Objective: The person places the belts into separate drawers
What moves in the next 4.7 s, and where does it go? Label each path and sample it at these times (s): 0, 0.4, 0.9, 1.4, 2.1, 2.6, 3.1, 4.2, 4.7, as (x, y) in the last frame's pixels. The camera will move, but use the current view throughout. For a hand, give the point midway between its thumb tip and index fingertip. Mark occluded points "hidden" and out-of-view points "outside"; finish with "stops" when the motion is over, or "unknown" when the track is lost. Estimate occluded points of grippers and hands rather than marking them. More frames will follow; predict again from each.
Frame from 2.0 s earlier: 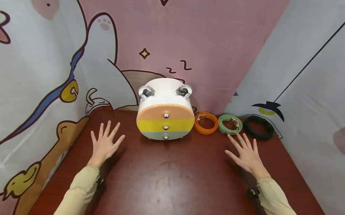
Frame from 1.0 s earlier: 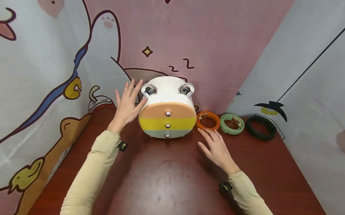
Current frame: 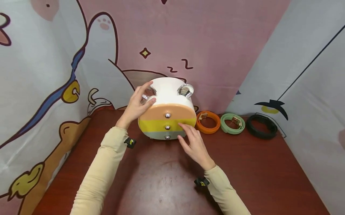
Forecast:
peach-orange drawer with silver knob: (167, 112) (167, 112) (167, 112) (166, 111) (167, 115) (167, 119) (168, 121) (168, 126) (168, 127)
right hand: (182, 131) (173, 121) (170, 116) (170, 117) (171, 123) (170, 128) (172, 133) (174, 143) (174, 148)

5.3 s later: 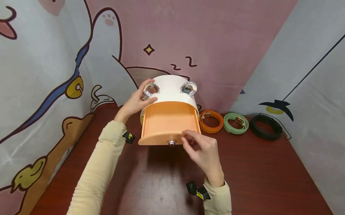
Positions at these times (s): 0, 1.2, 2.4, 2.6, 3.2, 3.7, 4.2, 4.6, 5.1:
coiled orange belt: (211, 121) (211, 121) (211, 121) (210, 121) (208, 125) (206, 130) stops
right hand: (187, 137) (213, 129) (221, 124) (222, 123) (219, 126) (216, 127) (215, 127) (214, 125) (218, 122)

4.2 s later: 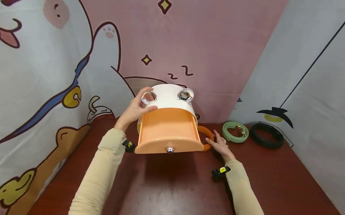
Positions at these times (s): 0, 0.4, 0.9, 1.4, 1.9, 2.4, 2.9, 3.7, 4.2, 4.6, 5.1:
coiled orange belt: (205, 138) (205, 137) (206, 138) (208, 136) (212, 133) (214, 130) (219, 125) (218, 111) (206, 106) (193, 108) (178, 115)
right hand: (214, 134) (213, 133) (217, 130) (217, 126) (224, 124) (228, 119) (233, 114) (234, 98) (222, 92) (209, 94) (193, 98)

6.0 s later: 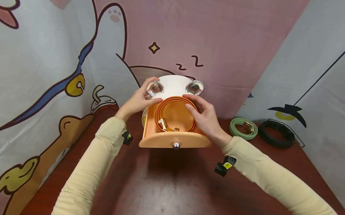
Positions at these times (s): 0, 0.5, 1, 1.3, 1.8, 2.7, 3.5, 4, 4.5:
coiled orange belt: (176, 115) (174, 115) (171, 116) (171, 117) (171, 120) stops
right hand: (188, 101) (185, 102) (181, 102) (181, 104) (182, 107) (184, 121) (187, 142) (181, 148) (180, 149)

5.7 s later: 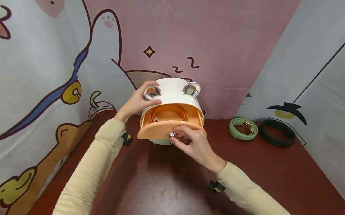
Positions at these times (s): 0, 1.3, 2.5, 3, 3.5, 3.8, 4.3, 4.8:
peach-orange drawer with silver knob: (170, 125) (170, 113) (170, 112) (172, 113) stops
right hand: (176, 137) (175, 120) (177, 117) (177, 118) (178, 126) (179, 134) (177, 136) (175, 133)

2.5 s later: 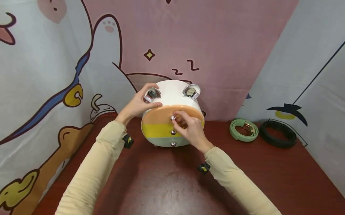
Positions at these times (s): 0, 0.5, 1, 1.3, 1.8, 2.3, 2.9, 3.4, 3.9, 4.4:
right hand: (177, 119) (177, 119) (178, 127) (179, 136) (178, 137) (175, 135) (177, 137) (177, 139) (178, 141) (179, 145)

